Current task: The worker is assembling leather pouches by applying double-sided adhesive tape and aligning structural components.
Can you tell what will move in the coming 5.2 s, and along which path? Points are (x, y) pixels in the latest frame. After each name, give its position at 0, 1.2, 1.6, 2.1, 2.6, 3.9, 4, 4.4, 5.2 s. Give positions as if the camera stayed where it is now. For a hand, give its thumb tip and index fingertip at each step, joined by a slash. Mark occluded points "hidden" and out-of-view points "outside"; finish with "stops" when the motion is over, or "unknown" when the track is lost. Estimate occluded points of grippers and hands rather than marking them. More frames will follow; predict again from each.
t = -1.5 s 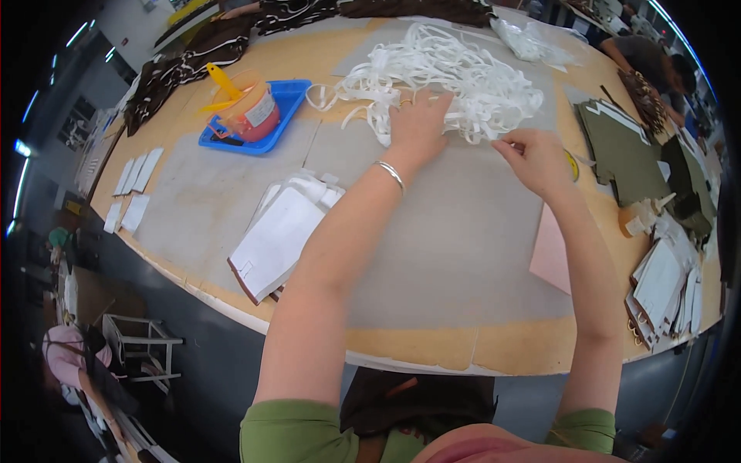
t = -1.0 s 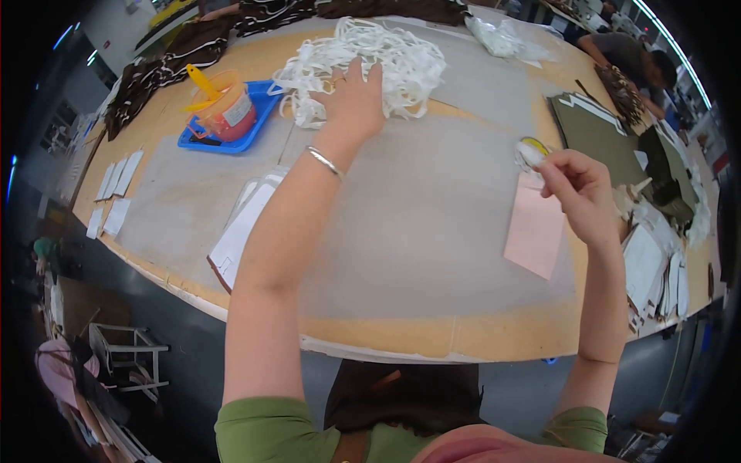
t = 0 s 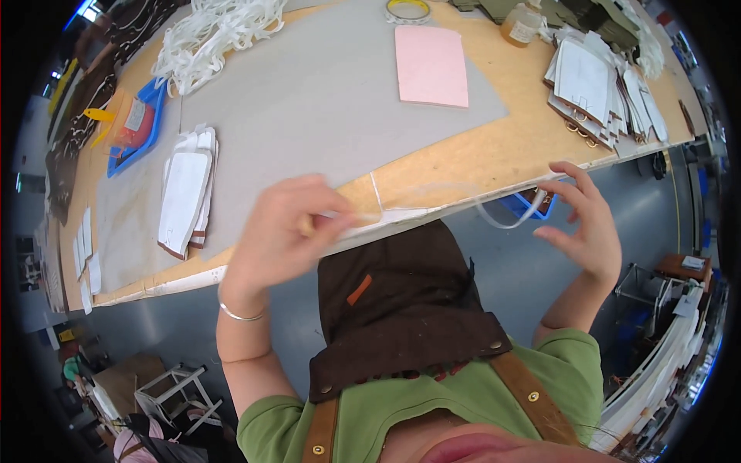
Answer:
white tape strip: (463, 194) (522, 86) (343, 136) (337, 160) (345, 158) (345, 161) (344, 162) (348, 160) (410, 149)
pink rectangular board: (431, 66) (400, 133) (380, 164) (369, 169) (376, 169) (370, 170) (370, 170) (368, 170) (409, 160)
left hand: (352, 223)/(347, 223) (343, 148)/(346, 126) (338, 168)/(332, 149) (337, 169)/(321, 151) (336, 167)/(322, 155) (336, 171)/(324, 158) (335, 171)/(324, 159) (337, 173)/(331, 169) (322, 184)/(314, 181)
right hand: (532, 226)/(539, 189) (517, 83)/(488, 87) (360, 142)/(357, 160) (343, 153)/(361, 168) (360, 153)/(375, 158) (357, 157)/(379, 156) (358, 156)/(381, 155) (356, 157)/(376, 157) (494, 119)/(503, 128)

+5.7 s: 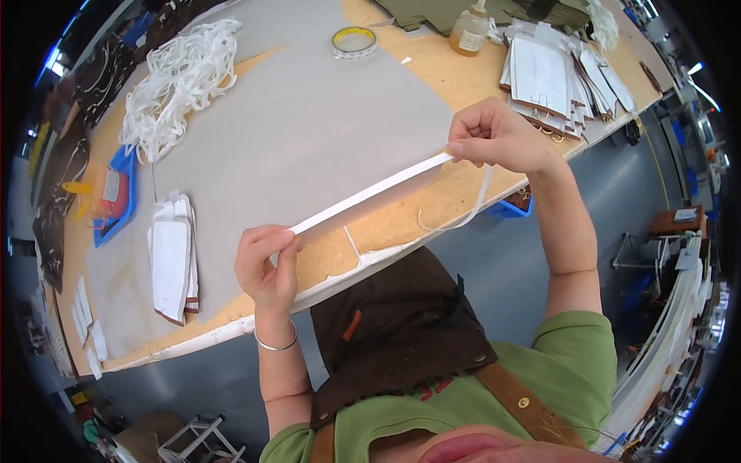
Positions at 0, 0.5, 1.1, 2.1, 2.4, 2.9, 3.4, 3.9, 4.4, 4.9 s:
white tape strip: (376, 190) (375, 190) (363, 183) (455, 199) (377, 143) (281, 198) (274, 209) (258, 220) (263, 227) (258, 223)
pink rectangular board: (373, 201) (371, 201) (360, 200) (409, 185) (348, 193) (282, 233) (276, 241) (264, 248) (270, 260) (246, 262)
left hand: (294, 238)/(285, 235) (293, 239)/(285, 237) (296, 233)/(284, 228) (398, 179)/(423, 155) (324, 179)/(326, 147) (240, 238)/(202, 227) (237, 251)/(193, 243) (225, 259)/(180, 258) (247, 244)/(245, 235) (210, 250)/(209, 239)
right hand: (450, 151)/(457, 156) (448, 153)/(458, 160) (437, 143)/(435, 156) (427, 147)/(424, 161) (429, 136)/(423, 158) (355, 166)/(366, 180) (342, 176)/(361, 192) (326, 187)/(334, 198) (270, 213)/(288, 222) (301, 213)/(311, 226)

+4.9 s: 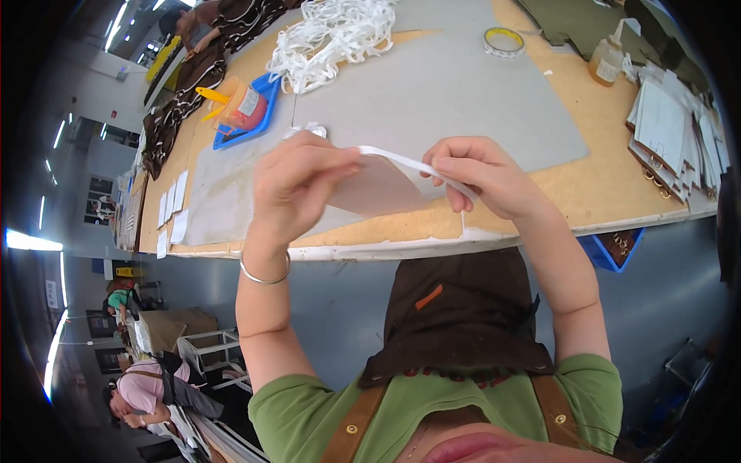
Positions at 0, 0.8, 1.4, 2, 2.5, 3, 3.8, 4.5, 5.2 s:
white tape strip: (399, 160) (381, 179) (381, 189) (377, 188) (376, 189) (372, 185) (368, 188) (374, 196) (399, 177)
pink rectangular board: (376, 188) (379, 204) (377, 211) (376, 208) (375, 208) (372, 206) (370, 209) (374, 215) (395, 206)
left hand: (349, 167)/(355, 154) (330, 193)/(307, 185) (304, 201)/(280, 193) (303, 201)/(277, 196) (304, 205)/(276, 200) (294, 201)/(270, 197) (270, 202)/(252, 202) (273, 215)/(252, 210) (323, 188)/(308, 183)
right hand: (437, 166)/(440, 182) (453, 198)/(456, 188) (464, 196)/(468, 192) (454, 192)/(460, 186) (453, 189)/(458, 185) (455, 190)/(451, 189) (466, 204)/(459, 189) (469, 207)/(468, 197) (469, 201)/(477, 195)

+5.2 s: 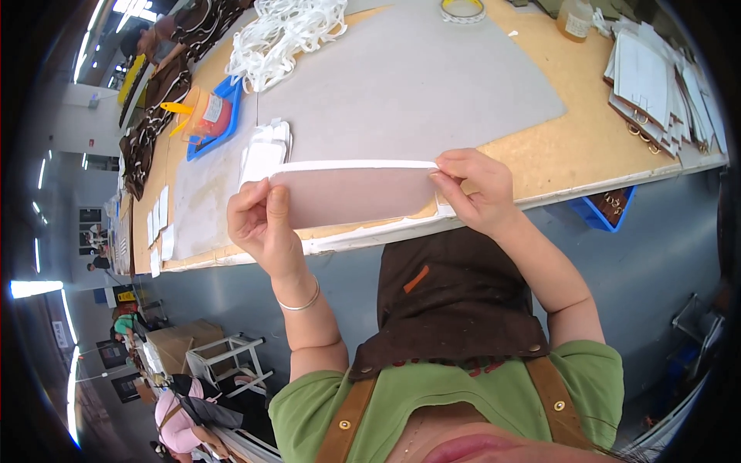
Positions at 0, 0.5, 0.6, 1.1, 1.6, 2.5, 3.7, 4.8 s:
white tape strip: (353, 164) (355, 167) (357, 166) (371, 164) (401, 141) (450, 132) (524, 109) hidden
pink rectangular board: (353, 194) (358, 196) (360, 197) (366, 194) (390, 187) (462, 172) (524, 179) (423, 175)
white pouch panel with brown edge: (263, 160) (263, 160) (263, 160) (263, 160) (263, 160) (263, 160) (365, 154) (372, 175)
left hand: (279, 188)/(262, 186) (293, 192)/(277, 189) (294, 191)/(279, 188) (301, 181)/(284, 176) (351, 161)/(342, 147) (353, 236)/(327, 169) (403, 183)/(408, 164) (284, 129)/(270, 120)
right hand: (434, 177)/(442, 170) (439, 180)/(441, 174) (440, 179)/(441, 176) (441, 187)/(448, 155) (423, 205)/(439, 128) (467, 204)/(490, 153) (527, 193)/(531, 157) (431, 178)/(421, 145)

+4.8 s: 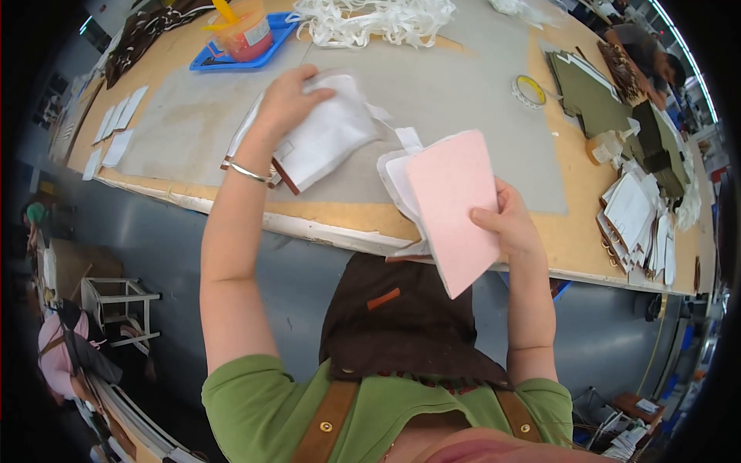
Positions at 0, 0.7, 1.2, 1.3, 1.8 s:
white tape strip: hidden (576, 223) (567, 196) (564, 186) (534, 196)
pink rectangular board: (455, 208) (568, 230) (584, 201) (583, 193) (555, 200)
white pouch panel with brown edge: (401, 185) (485, 194) (447, 158) (447, 159) (446, 166)
white pouch panel with brown edge: (324, 133) (284, 133) stops
left hand: (330, 94)/(317, 76) (464, 196)/(455, 166) (426, 179)/(407, 145) (423, 179)/(406, 145) (420, 182)/(406, 143)
right hand: (467, 215)/(461, 181) (573, 227)/(564, 187) (591, 209)/(585, 196) (590, 197)/(585, 189) (562, 201)/(559, 193)

